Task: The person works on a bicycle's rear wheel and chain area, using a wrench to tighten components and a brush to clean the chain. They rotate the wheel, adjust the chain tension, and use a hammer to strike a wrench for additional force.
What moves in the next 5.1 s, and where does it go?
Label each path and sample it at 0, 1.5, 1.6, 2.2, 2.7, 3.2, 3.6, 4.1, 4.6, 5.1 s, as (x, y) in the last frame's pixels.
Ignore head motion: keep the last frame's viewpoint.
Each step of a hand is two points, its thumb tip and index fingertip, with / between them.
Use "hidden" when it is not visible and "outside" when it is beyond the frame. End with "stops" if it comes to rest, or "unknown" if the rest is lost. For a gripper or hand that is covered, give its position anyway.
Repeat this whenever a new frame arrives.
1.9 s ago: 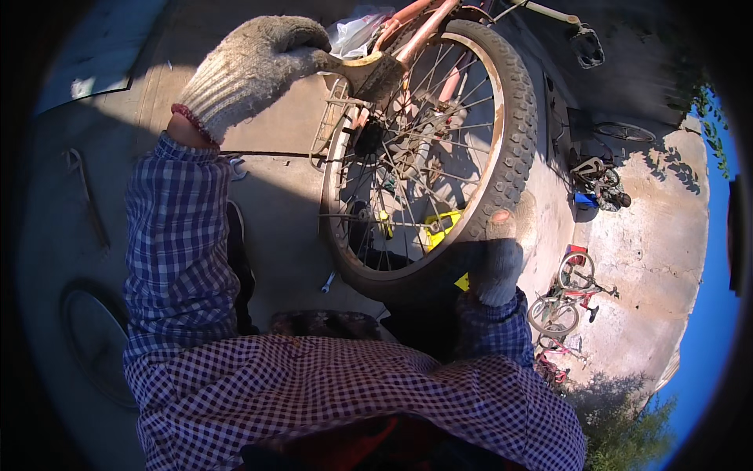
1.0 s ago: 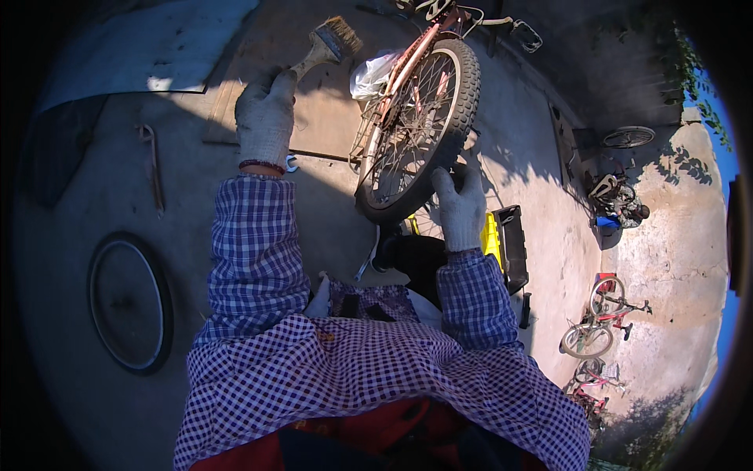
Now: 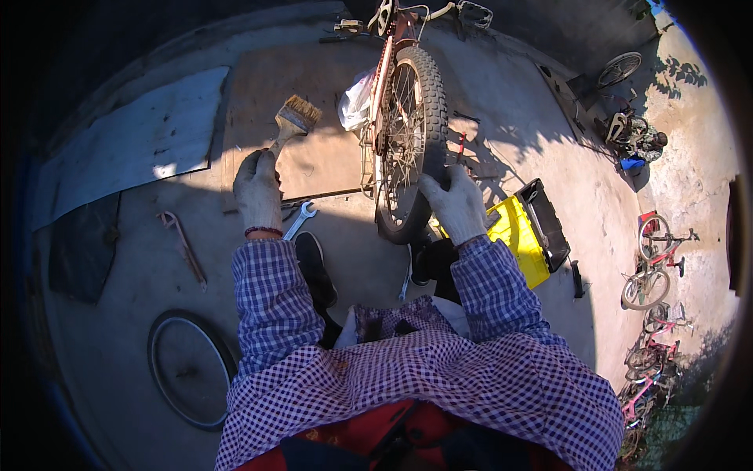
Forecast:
wooden-handled paintbrush: (291, 124) (294, 123) (294, 123) (296, 121) (292, 131) (285, 163) (270, 211) (264, 220) (268, 251) (270, 248)
pink bicycle: (406, 112) (421, 89) (419, 89) (406, 99) (407, 109) (419, 109) (432, 118) (438, 125) (439, 126) (445, 123)
left hand: (267, 153)/(274, 155) (263, 147)/(266, 151) (263, 147)/(266, 151) (265, 144)/(267, 147) (262, 150)/(264, 155) (259, 172)/(259, 175) (251, 212)/(249, 214) (245, 223)/(245, 225) (251, 261)/(255, 263) (260, 267)/(262, 267)
right hand: (425, 178)/(443, 177) (404, 210)/(406, 204) (402, 213)/(404, 207) (401, 238)/(408, 225) (407, 237)/(413, 228) (422, 234)/(431, 226) (444, 219)/(444, 209) (453, 235)/(447, 218) (470, 232)/(459, 207) (491, 246)/(475, 214)

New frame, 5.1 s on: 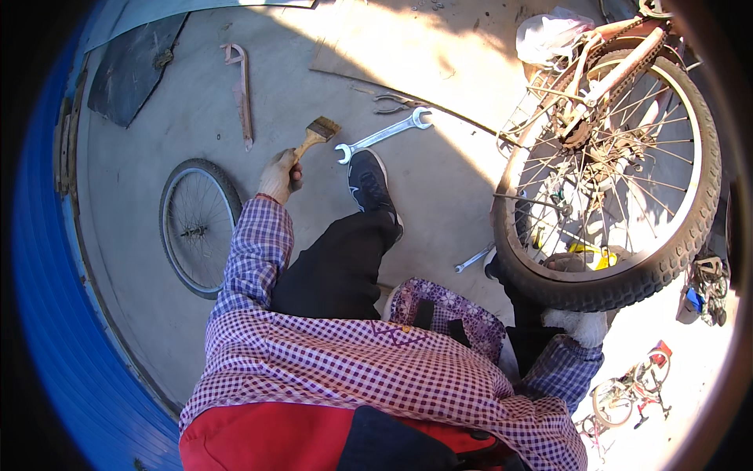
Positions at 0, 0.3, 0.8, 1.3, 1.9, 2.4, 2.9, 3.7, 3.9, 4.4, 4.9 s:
wooden-handled paintbrush: (314, 135) (344, 85) (357, 74) (365, 68) stops
pink bicycle: (602, 141) (613, 149) (616, 160) (607, 152) (598, 140) (605, 156) (608, 158) (606, 158) (603, 156) (575, 103) (569, 63)
left hand: (293, 150)/(298, 150) (333, 117)/(336, 111) (348, 98)/(351, 95) (368, 83)/(361, 91) (543, 133)/(541, 123) (547, 145)/(543, 138) (546, 149)/(546, 137) (543, 153)/(541, 141) (543, 152)/(540, 137) (544, 141)/(528, 123) (497, 126)/(472, 109)
right hand: (539, 314)/(555, 266) (535, 326)/(551, 273) (545, 302)/(548, 287) (534, 318)/(554, 273) (607, 308)/(588, 245) (606, 331)/(602, 252) (606, 337)/(601, 259) (593, 345)/(582, 268) (597, 338)/(579, 264) (592, 260)/(565, 230) (642, 181)/(626, 169)

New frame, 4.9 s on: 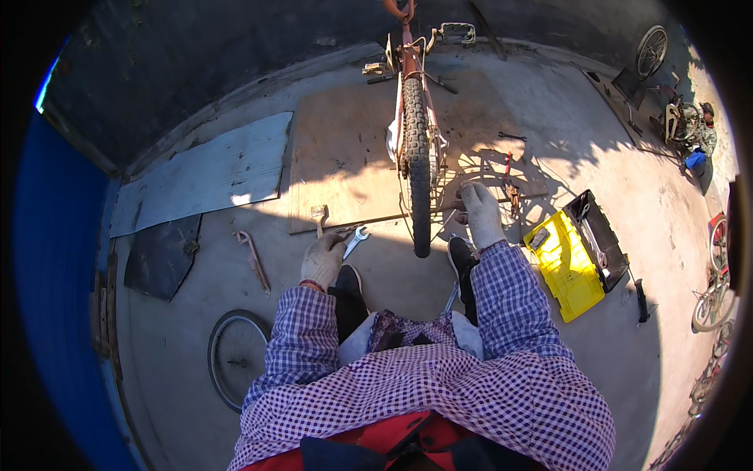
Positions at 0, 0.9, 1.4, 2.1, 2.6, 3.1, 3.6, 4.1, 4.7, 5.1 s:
pink bicycle: (414, 124) (414, 124) (414, 124) (414, 124) (414, 124) (414, 124) (414, 124) (403, 165) (405, 167) (396, 144)
left hand: (344, 244)/(339, 240) (354, 222)/(348, 210) (365, 237)/(362, 230) (375, 242)/(370, 234) (371, 232)/(362, 238) (371, 236)/(364, 242) (375, 238)/(366, 244) (380, 236)/(372, 243) (374, 219)/(367, 229) (372, 175)/(367, 186)
right hand: (465, 188)/(458, 189) (486, 203)/(482, 206) (474, 203)/(473, 205) (475, 201)/(480, 200) (475, 202)/(482, 205) (477, 207)/(483, 210) (438, 230)/(441, 227) (400, 266)/(412, 253) (407, 264)/(415, 250) (420, 117)/(427, 110)

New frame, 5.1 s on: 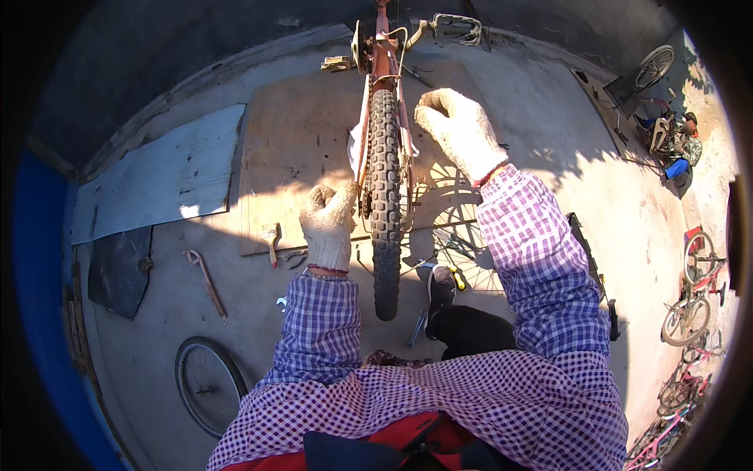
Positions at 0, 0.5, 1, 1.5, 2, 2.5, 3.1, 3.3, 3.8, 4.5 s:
pink bicycle: (384, 147) (404, 154) (412, 155) (401, 148) (407, 151) (404, 149) (410, 153) (411, 154) (415, 157) (413, 161)
left hand: (347, 185)/(340, 199) (313, 149)/(308, 163) (306, 136)/(297, 152) (308, 137)/(297, 153) (312, 140)/(300, 158) (310, 143)/(298, 162) (315, 146)/(301, 164) (316, 147)/(303, 164) (322, 151)/(315, 164) (320, 154)/(318, 166)
right hand: (420, 117)/(424, 110) (399, 51)/(408, 53) (397, 52)/(413, 55) (398, 24)/(401, 33) (394, 21)/(395, 24) (396, 15)/(393, 23) (391, 21)/(394, 27) (389, 20)/(396, 23) (393, 27)/(399, 28) (401, 33)/(404, 38)

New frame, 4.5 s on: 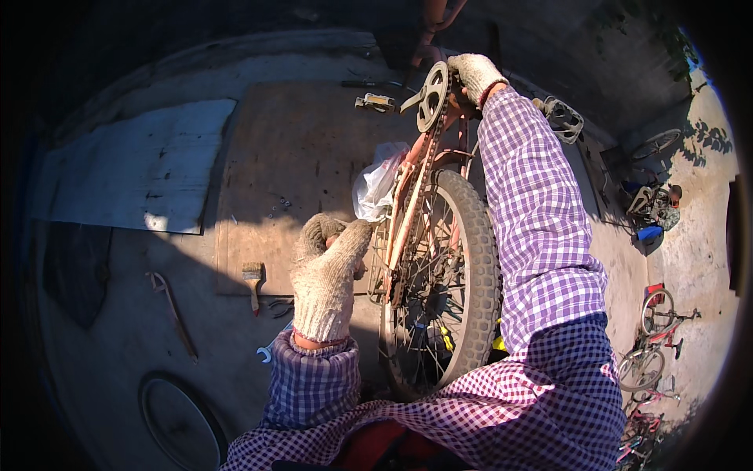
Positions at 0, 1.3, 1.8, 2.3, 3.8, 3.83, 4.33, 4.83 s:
pink bicycle: (427, 218) (431, 224) (439, 229) (439, 238) (449, 243) (448, 242) (442, 240) (438, 265)
left hand: (355, 222)/(349, 235) (371, 166)/(353, 135) (375, 145)/(367, 129) (374, 138)/(366, 121) (376, 136)/(369, 124) (374, 136)/(368, 124) (372, 135)/(366, 122) (372, 134)/(373, 126)
right hand: (448, 68)/(447, 73) (441, 65)/(448, 63) (450, 62)/(452, 64) (519, 281)/(524, 253) (425, 422)/(439, 390) (427, 421)/(441, 390) (432, 414)/(440, 381) (458, 390)/(463, 359)

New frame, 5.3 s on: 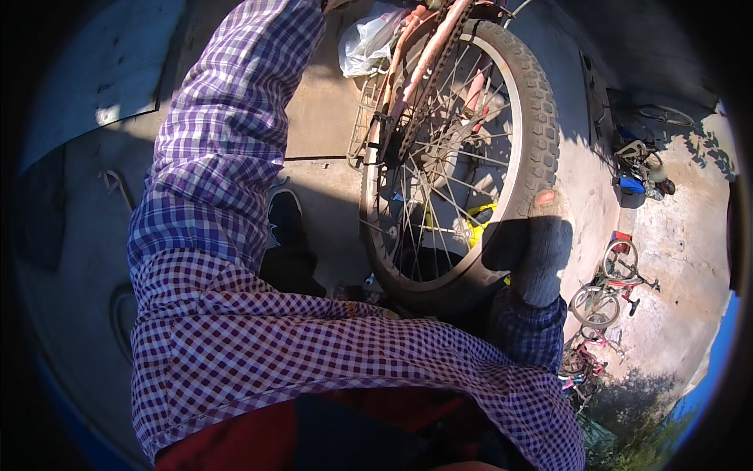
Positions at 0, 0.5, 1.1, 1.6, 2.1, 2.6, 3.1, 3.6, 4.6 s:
pink bicycle: (447, 139) (454, 103) (454, 100) (445, 111) (443, 121) (455, 128) (468, 138) (429, 90) (429, 90)
right hand: (539, 196)/(515, 196) (524, 178)/(530, 156) (514, 199)/(524, 173) (524, 249)/(518, 236) (506, 257)/(502, 234) (469, 276)/(473, 236) (501, 240)/(473, 199) (440, 163)/(435, 169) (456, 191)/(450, 188)

